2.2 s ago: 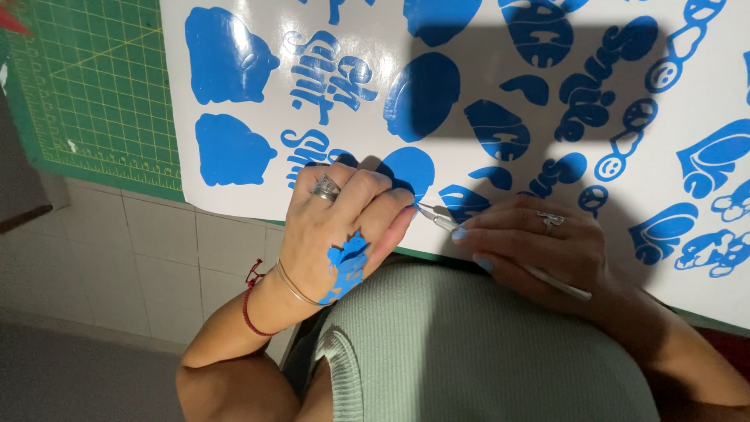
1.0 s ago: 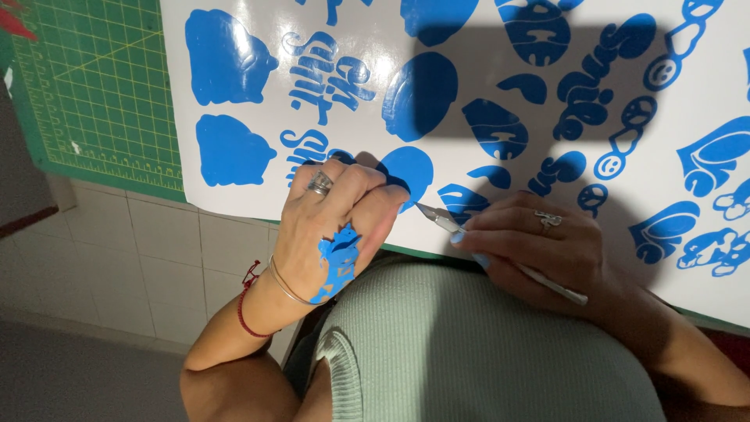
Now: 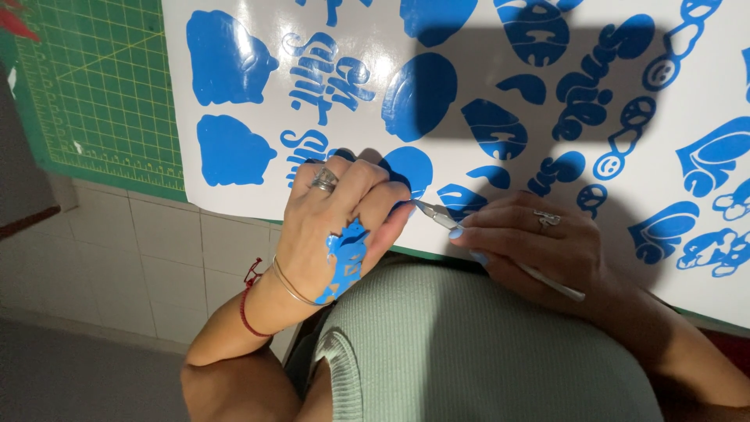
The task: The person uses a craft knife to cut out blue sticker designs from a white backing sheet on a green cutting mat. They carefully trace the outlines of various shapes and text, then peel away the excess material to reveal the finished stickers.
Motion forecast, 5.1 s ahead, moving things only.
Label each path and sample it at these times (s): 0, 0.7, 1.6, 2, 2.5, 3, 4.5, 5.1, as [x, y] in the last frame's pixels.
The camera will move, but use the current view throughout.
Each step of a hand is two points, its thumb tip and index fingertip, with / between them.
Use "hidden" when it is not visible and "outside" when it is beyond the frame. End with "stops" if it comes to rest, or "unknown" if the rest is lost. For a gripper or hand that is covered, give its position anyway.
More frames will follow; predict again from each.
silver craft knife: [499, 250] [503, 251] [505, 249] [504, 250] [503, 249] [502, 247] [474, 262] [472, 261]
small blue vinyl scrap: [412, 200] [413, 197] [403, 200] [398, 203] [393, 205] [388, 206] [379, 205] [378, 202]
left hand: [410, 201]/[402, 192] [410, 199]/[402, 192] [397, 196]/[393, 192] [388, 204]/[385, 199] [375, 210]/[375, 211] [371, 219]/[370, 216] [357, 208]/[362, 204] [362, 198]/[364, 194]
right hand: [479, 248]/[461, 238] [485, 246]/[466, 236] [486, 242]/[468, 234] [485, 242]/[465, 236] [484, 238]/[466, 237] [484, 234]/[466, 234] [452, 262]/[443, 258] [450, 260]/[439, 256]

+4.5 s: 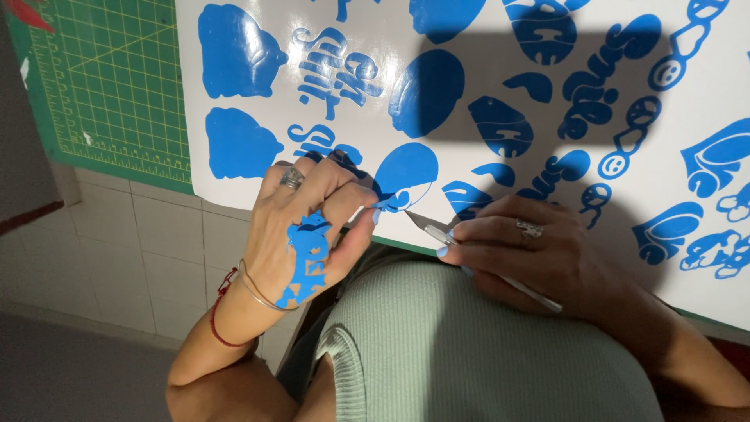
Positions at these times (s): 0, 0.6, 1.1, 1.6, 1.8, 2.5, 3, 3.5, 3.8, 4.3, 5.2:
silver craft knife: [483, 261] [481, 260] [481, 260] [480, 260] [480, 261] [477, 264] [460, 256] stops
small blue vinyl scrap: [389, 203] [388, 199] [387, 195] [380, 193] [379, 192] [380, 192] [381, 192] [388, 187] [380, 193] [372, 212] [384, 223]
left hand: [367, 206]/[372, 201] [372, 195]/[374, 191] [372, 186]/[373, 186] [362, 184]/[368, 181] [361, 183]/[367, 183] [362, 183]/[366, 179] [366, 180]/[371, 176] [375, 173]/[379, 172] [364, 181]/[365, 182] [351, 212]/[352, 217] [373, 233]/[367, 232]
right hand: [460, 261]/[452, 257] [459, 259]/[448, 254] [462, 259]/[450, 256] [459, 263]/[452, 258] [459, 263]/[451, 258] [462, 269]/[450, 260] [452, 258]/[433, 250] stops

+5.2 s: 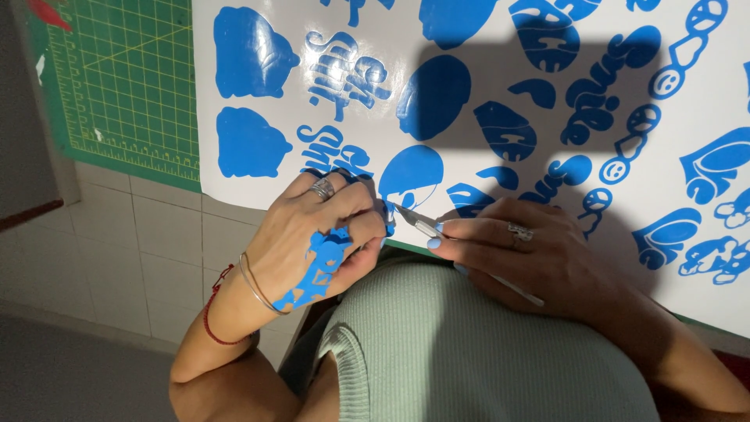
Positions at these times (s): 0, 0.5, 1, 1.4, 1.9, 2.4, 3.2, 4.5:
silver craft knife: [468, 254] [468, 255] [468, 255] [469, 256] [470, 255] [469, 254] [466, 257] [547, 242]
small blue vinyl scrap: [389, 220] [390, 217] [411, 199] [414, 198] [416, 198] [403, 194] [397, 190] [409, 182]
left hand: [378, 230]/[373, 229] [382, 233]/[375, 231] [377, 204]/[378, 200] [410, 189]/[441, 184] [405, 211]/[398, 188] [393, 179]/[380, 189] [393, 183]/[387, 184] [391, 187]/[403, 177]
right hand: [462, 256]/[442, 251] [458, 259]/[441, 250] [460, 254]/[440, 250] [461, 259]/[442, 252] [463, 260]/[444, 249] [463, 260]/[441, 250] [457, 256]/[439, 251] [521, 259]/[503, 250]

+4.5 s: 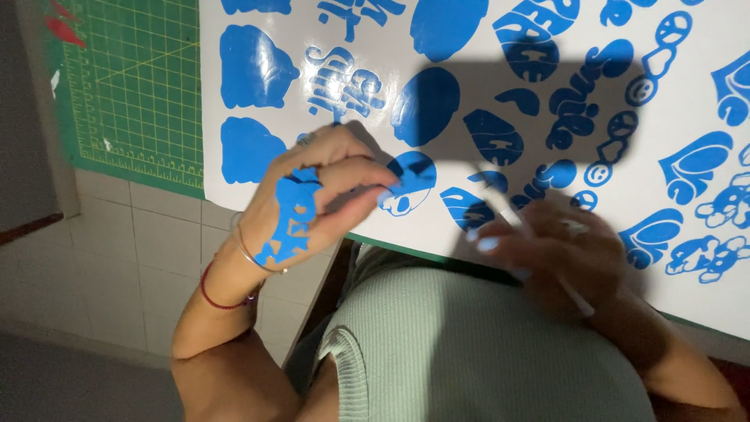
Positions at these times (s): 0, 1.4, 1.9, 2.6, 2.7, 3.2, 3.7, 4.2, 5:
silver craft knife: [533, 240] [548, 227] [480, 245] [494, 247] [497, 244] [502, 244] [506, 240] [508, 234] [510, 229]
small blue vinyl scrap: [401, 184] [261, 249] [261, 229] [297, 233] [298, 234] [306, 238] [339, 240] hidden hidden
left hand: [384, 189]/[395, 179] [341, 188]/[362, 169] [301, 180]/[353, 183] [365, 162]/[374, 169] [363, 163]/[375, 171] [373, 169]/[384, 174] [406, 180]/[416, 172] [406, 173]/[425, 163] [427, 172]/[421, 171]
right hand: [509, 257]/[492, 249] [517, 259]/[520, 212] [463, 263]/[455, 234] [472, 251]/[473, 239] [476, 249]/[472, 236] [485, 241]/[477, 237] [494, 230]/[482, 233] [490, 223]/[478, 224] [494, 226]/[477, 217]

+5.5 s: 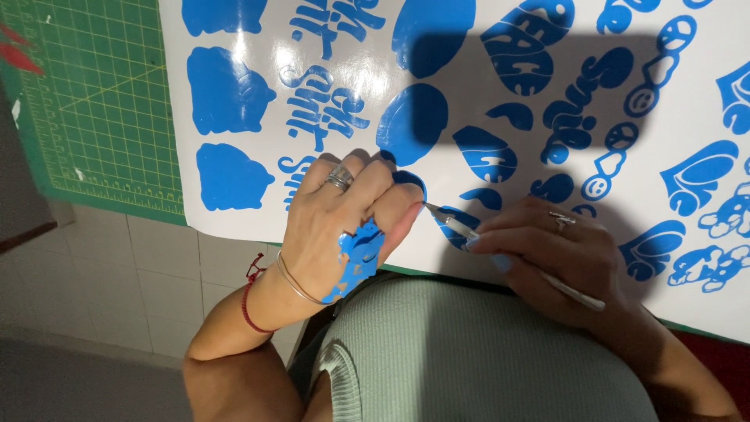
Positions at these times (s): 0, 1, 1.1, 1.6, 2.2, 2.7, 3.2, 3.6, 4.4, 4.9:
silver craft knife: [513, 257] [496, 254] [494, 254] [494, 251] [494, 250] [453, 250] [447, 246] [463, 247] [459, 242] [458, 242]
blue vinyl scrap with smiley cutouts: [410, 188] [399, 191] [397, 192] [383, 193] [375, 194] [375, 195] [377, 194] [367, 199] [356, 199] [343, 197]
left hand: [414, 190]/[408, 192] [386, 190]/[386, 191] [384, 187]/[382, 189] [364, 194]/[364, 194] [352, 195]/[353, 189] [352, 198]/[355, 195] [372, 195]/[362, 184] [347, 200]/[345, 191] [330, 202]/[329, 192] [322, 199]/[322, 186]
right hand: [499, 252]/[478, 242] [479, 253]/[461, 242] [477, 254]/[461, 242] [477, 250]/[460, 241] [477, 246]/[463, 237] [454, 265]/[435, 249] [450, 264]/[428, 244] [466, 250]/[442, 239] [461, 249]/[438, 235] [460, 248]/[438, 234]

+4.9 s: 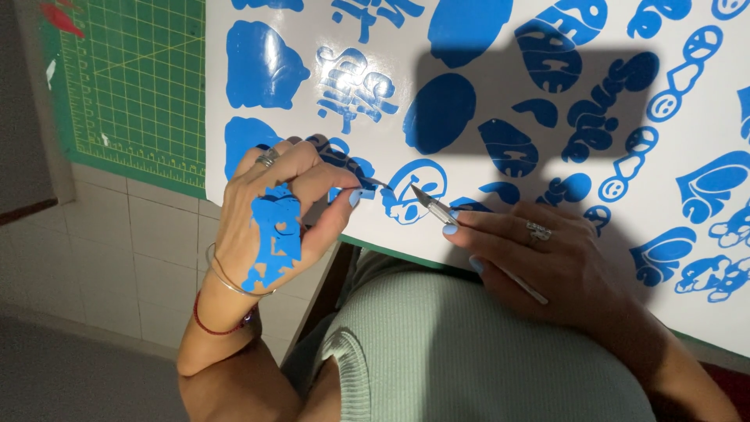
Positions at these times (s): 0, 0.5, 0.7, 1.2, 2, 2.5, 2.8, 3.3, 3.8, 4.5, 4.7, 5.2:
silver craft knife: [478, 245] [478, 244] [480, 244] [501, 230] [582, 279] [512, 214] [515, 174] [392, 253] [416, 189] [351, 292] [513, 298] [542, 268]
blue vinyl scrap with smiley cutouts: [367, 193] [358, 193] [356, 194] [352, 195] [384, 212] [443, 254] [453, 218] hidden hidden [328, 281] [308, 267] [336, 243]
left hand: [350, 193]/[351, 181] [342, 191]/[347, 181] [341, 195]/[345, 183] [332, 193]/[339, 187] [363, 207]/[387, 194] [422, 252]/[431, 246] [428, 241]/[437, 230] [394, 230]/[424, 189] [367, 249]/[411, 165] [421, 252]/[439, 193] [379, 233]/[404, 186] [401, 226]/[385, 157]
right hand: [479, 252]/[459, 236] [480, 251]/[458, 235] [482, 253]/[462, 234] [502, 236]/[486, 221] [549, 297]/[539, 281] [469, 261]/[468, 245] [487, 219]/[492, 243] [418, 295]/[420, 325] [410, 222]/[404, 241] [384, 319]/[384, 319] [466, 306]/[482, 309] [536, 275]/[513, 257]

